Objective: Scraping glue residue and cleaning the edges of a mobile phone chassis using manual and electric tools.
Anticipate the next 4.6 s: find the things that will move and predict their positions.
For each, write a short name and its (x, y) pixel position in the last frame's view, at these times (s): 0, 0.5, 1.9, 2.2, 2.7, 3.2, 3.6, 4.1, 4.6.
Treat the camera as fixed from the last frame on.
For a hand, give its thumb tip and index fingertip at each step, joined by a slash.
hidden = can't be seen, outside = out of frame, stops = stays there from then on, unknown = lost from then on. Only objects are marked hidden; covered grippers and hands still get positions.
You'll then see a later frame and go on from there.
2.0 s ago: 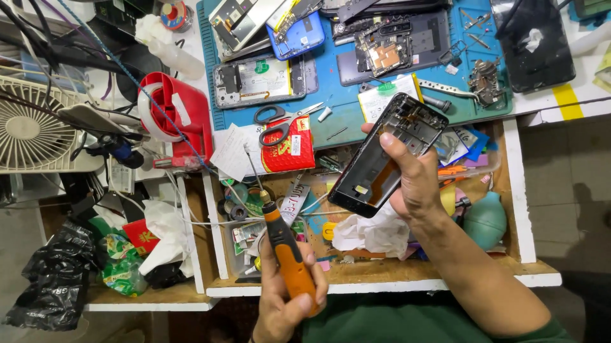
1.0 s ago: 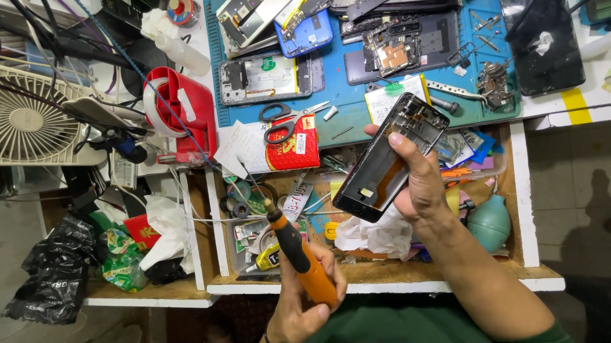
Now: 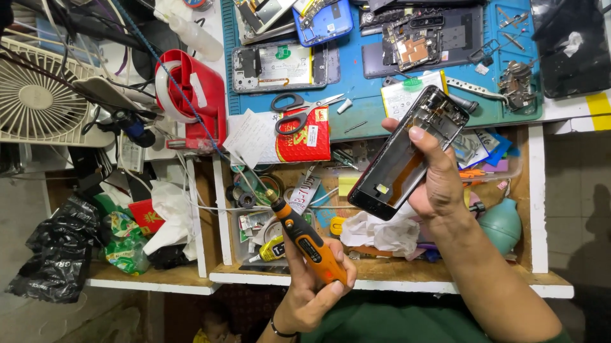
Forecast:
black phone chassis: (409, 152) (399, 159) (381, 178) stops
orange and black electric rotary tool: (308, 245) (289, 249) (308, 205) (308, 205) (309, 203) (311, 202) (313, 201) stops
left hand: (336, 278)/(291, 225) (303, 262)/(290, 231) (312, 216)/(313, 183) (313, 216)/(313, 183) (314, 214)/(314, 180) (316, 213)/(315, 179) (317, 212)/(315, 178) stops
right hand: (413, 130)/(405, 121) (395, 139)/(388, 126) (365, 163)/(360, 146) (365, 163)/(361, 147) (362, 164)/(357, 156) (364, 164)/(362, 156) (363, 164)/(362, 158) (364, 164)/(366, 149) (364, 164)/(365, 151)

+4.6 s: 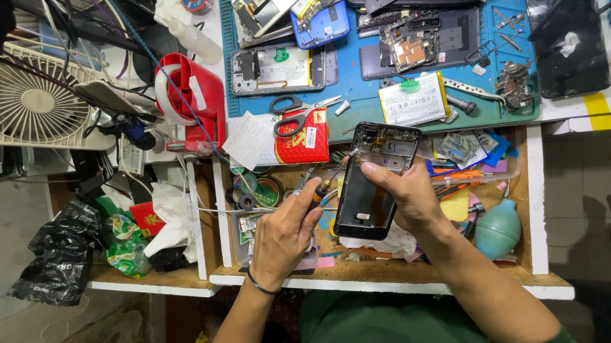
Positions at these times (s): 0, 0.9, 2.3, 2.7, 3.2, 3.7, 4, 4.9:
orange and black electric rotary tool: (314, 201) (301, 214) (305, 209) (313, 207) stops
left hand: (319, 212)/(316, 180) (309, 224)/(306, 191) (313, 219)/(311, 186) (319, 220)/(316, 186) (319, 221)/(317, 187) (321, 219)/(319, 186) stops

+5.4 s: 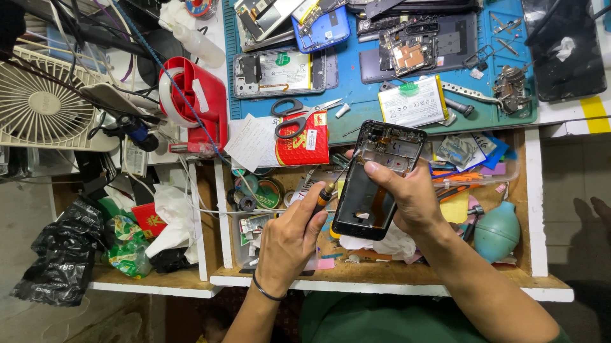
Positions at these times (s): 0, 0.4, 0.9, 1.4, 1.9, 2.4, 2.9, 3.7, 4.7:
black phone chassis: (379, 180) (379, 180) (379, 181) (383, 182) (388, 175) (394, 170) (397, 171) (414, 153) (395, 165)
orange and black electric rotary tool: (318, 206) (318, 205) (318, 205) (176, 238) (231, 264) (241, 261) (256, 249) (260, 260) (257, 248)
left hand: (324, 216)/(322, 183) (325, 215)/(322, 183) (325, 215)/(323, 183) (170, 242)/(135, 203) (239, 299)/(216, 242) (273, 295)/(206, 245) (286, 279)/(247, 232) (266, 270)/(265, 248) (283, 242)/(288, 226)
right hand: (365, 165)/(361, 145) (365, 166)/(361, 147) (365, 166)/(360, 147) (370, 167)/(363, 147) (381, 158)/(370, 147) (391, 152)/(378, 143) (400, 149)/(366, 146) (431, 131)/(404, 129) (408, 142)/(374, 141)

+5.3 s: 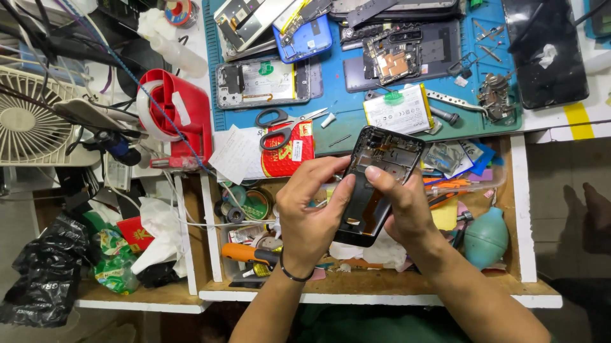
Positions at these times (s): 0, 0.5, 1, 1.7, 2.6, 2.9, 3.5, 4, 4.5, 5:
black phone chassis: (378, 185) (376, 184) (373, 182) (376, 182) (374, 183) (375, 183) (434, 150) (399, 170) (389, 178) (388, 179)
thin dark side-button strip: (340, 141) (340, 141) (340, 141) (340, 141) (340, 141) (340, 141) (340, 141) (340, 139) (341, 154) (343, 178)
left hand: (352, 177)/(348, 159) (346, 182)/(347, 174) (342, 176)/(342, 165) (342, 173)/(342, 162) (340, 176)/(341, 165) (340, 177)/(344, 169) (319, 152)/(316, 146) (329, 140)/(326, 147) (354, 194)/(358, 195) (340, 185)/(346, 191)
right hand: (367, 168)/(363, 148) (364, 164)/(358, 152) (359, 165)/(362, 150) (360, 165)/(364, 149) (357, 168)/(361, 150) (361, 167)/(364, 149) (451, 137)/(445, 110) (407, 156)/(403, 125) (388, 156)/(385, 130) (366, 168)/(373, 150)

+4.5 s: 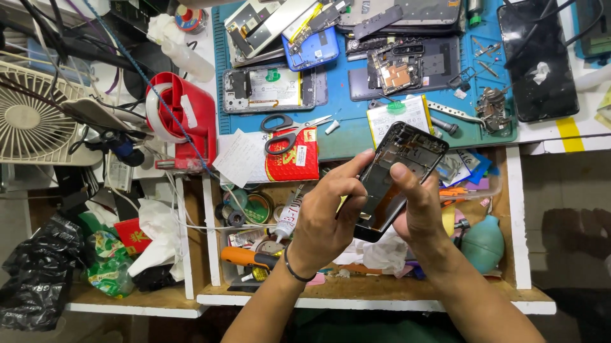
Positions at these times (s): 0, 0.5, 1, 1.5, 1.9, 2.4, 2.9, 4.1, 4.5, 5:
black phone chassis: (395, 181) (394, 182) (391, 182) (393, 172) (394, 167) (393, 167) (394, 168) (387, 170) (387, 172) (388, 179)
thin dark side-button strip: (347, 157) (352, 179) (345, 171) hidden hidden hidden hidden (349, 146) (337, 162) (333, 159)
left hand: (363, 194)/(366, 196) (350, 185)/(354, 192) (346, 175)/(350, 180) (358, 163)/(359, 158) (360, 159)/(360, 149) (357, 157)/(361, 148) (361, 159)/(361, 142) (343, 151)/(340, 151) (336, 152)/(326, 152) (334, 161)/(328, 150)
right hand: (394, 160)/(391, 136) (372, 171)/(378, 154) (368, 168)/(375, 155) (376, 160)/(388, 147) (377, 167)/(387, 160) (376, 167)/(383, 162) (376, 166)/(387, 154) (376, 151)/(389, 138) (380, 156)/(390, 144) (389, 163)/(393, 153)

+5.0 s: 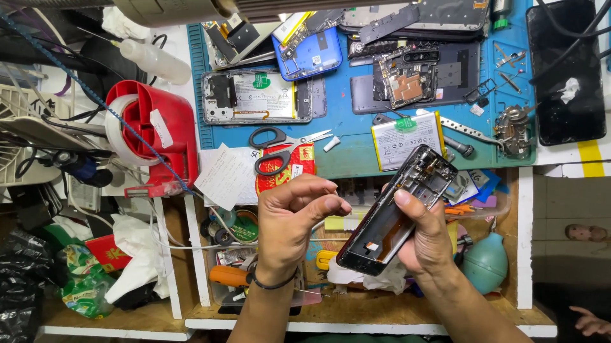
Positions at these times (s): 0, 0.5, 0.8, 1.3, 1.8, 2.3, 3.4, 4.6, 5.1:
black phone chassis: (397, 210) (399, 208) (399, 208) (399, 208) (414, 206) (416, 209) (418, 209) stops
thin dark side-button strip: (338, 195) (339, 200) (358, 193) (364, 185) (393, 192) hidden hidden hidden hidden
left hand: (340, 200)/(332, 186) (334, 195)/(324, 182) (352, 198)/(352, 190) (353, 195)/(350, 172) (380, 206)/(383, 193) (386, 207)/(390, 194) (379, 209)/(393, 190) (379, 215)/(392, 197) (380, 214)/(393, 197)
right hand: (398, 193)/(402, 178) (398, 195)/(402, 178) (396, 195)/(408, 166) (395, 194)/(405, 164) (394, 197)/(410, 178) (393, 196)/(402, 188) (394, 197)/(402, 184) (394, 198)/(400, 193) (393, 200)/(402, 188)

